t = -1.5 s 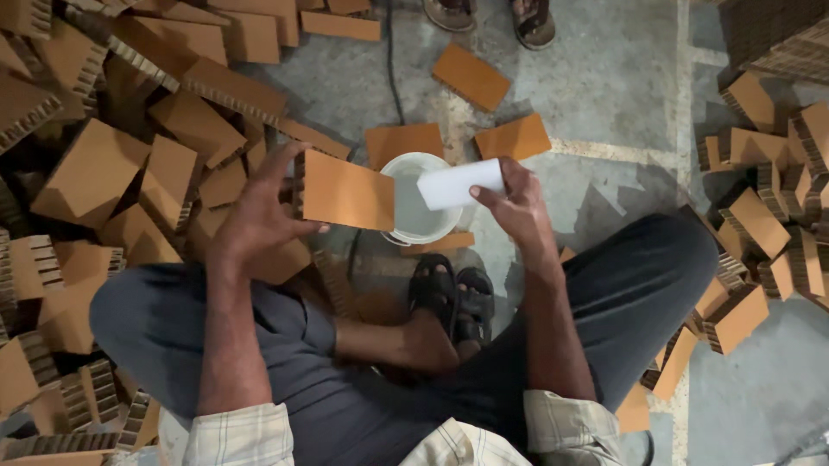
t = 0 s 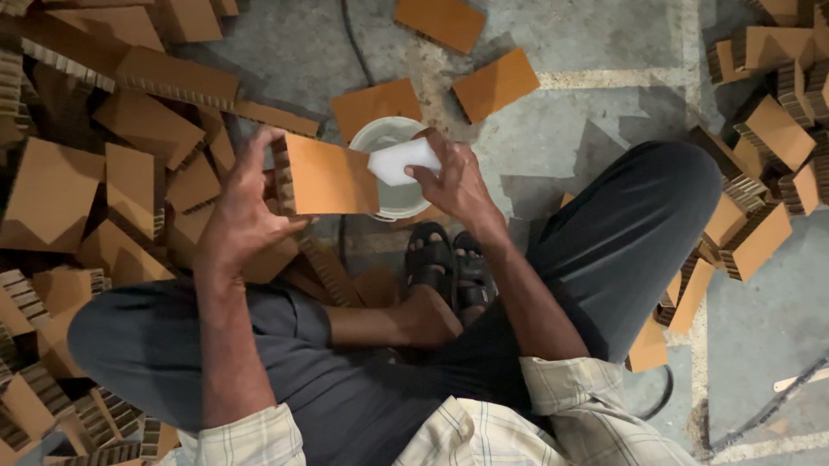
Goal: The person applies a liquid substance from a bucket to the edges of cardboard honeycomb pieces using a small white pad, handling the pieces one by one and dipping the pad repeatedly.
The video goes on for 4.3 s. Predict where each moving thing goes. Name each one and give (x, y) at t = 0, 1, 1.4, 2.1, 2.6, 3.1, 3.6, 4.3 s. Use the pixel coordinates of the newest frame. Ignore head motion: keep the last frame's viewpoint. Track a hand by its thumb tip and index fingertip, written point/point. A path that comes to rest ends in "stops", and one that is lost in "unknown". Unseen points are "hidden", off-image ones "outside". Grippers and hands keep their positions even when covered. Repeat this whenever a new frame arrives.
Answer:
brown honeycomb cardboard piece: (326, 177) (343, 181) (340, 172) (335, 165) (327, 165) (337, 173) (327, 161) (328, 167)
white foam pad: (405, 162) (375, 157) (375, 161) (368, 171) (380, 174) (365, 133) (358, 185) (370, 145)
left hand: (320, 217)/(291, 137) (344, 207)/(307, 125) (348, 210)/(307, 119) (334, 201)/(301, 118) (329, 202)/(286, 118) (332, 202)/(299, 122) (324, 203)/(291, 125) (322, 197)/(282, 124)
right hand: (409, 166)/(414, 142) (383, 167)/(394, 134) (385, 171)/(391, 137) (383, 181)/(382, 150) (386, 181)/(392, 151) (367, 144)/(383, 112) (370, 197)/(371, 168) (374, 152)/(384, 124)

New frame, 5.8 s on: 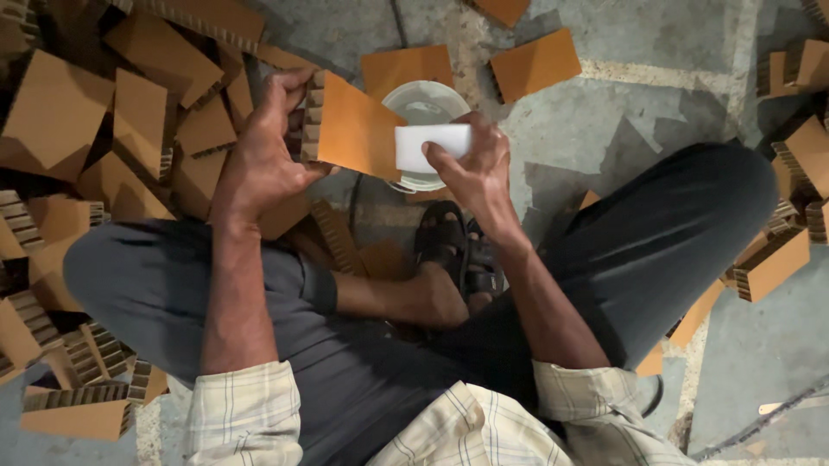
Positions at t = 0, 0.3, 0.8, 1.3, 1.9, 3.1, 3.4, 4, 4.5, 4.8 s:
brown honeycomb cardboard piece: (354, 127) (348, 116) (347, 130) (345, 138) (346, 139) (335, 135) (342, 127) (342, 126) (341, 128) (340, 136)
white foam pad: (433, 146) (401, 138) (379, 169) (403, 156) (446, 130) (432, 143) (389, 153) (381, 169) (422, 170) (420, 140)
left hand: (348, 160)/(316, 78) (355, 161)/(324, 70) (353, 163)/(311, 71) (343, 170)/(305, 79) (336, 170)/(299, 89) (331, 167)/(289, 78) (337, 159)/(292, 72) (340, 161)/(297, 78) stops
right hand: (428, 147)/(451, 129) (406, 152)/(424, 120) (391, 178)/(386, 148) (408, 166)/(414, 142) (446, 138)/(458, 111) (434, 150)/(441, 119) (404, 166)/(406, 138) (393, 182)/(394, 154) (433, 179)/(433, 156) (426, 147)/(433, 126)

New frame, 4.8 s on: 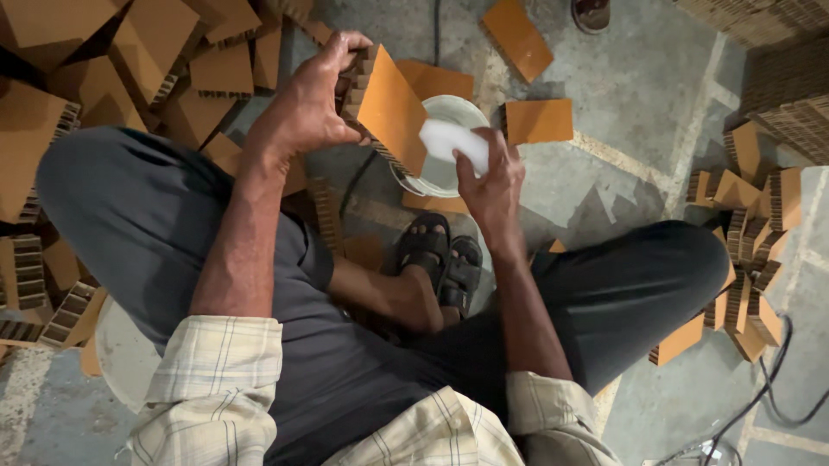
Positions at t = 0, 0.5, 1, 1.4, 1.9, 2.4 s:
brown honeycomb cardboard piece: (387, 113) (382, 105) (395, 112) (397, 126) (384, 122) (359, 42)
white foam pad: (455, 144) (442, 155) (425, 150) (430, 79) (469, 150) (549, 100)
left hand: (377, 137)/(370, 44) (373, 132)/(360, 35) (382, 145)/(378, 50) (381, 145)/(377, 54) (361, 145)/(360, 48) (325, 90)/outside
right hand: (457, 152)/(472, 134) (448, 167)/(457, 143) (434, 160)/(444, 137) (438, 90)/(458, 60) (469, 153)/(497, 140) (570, 124)/(568, 108)

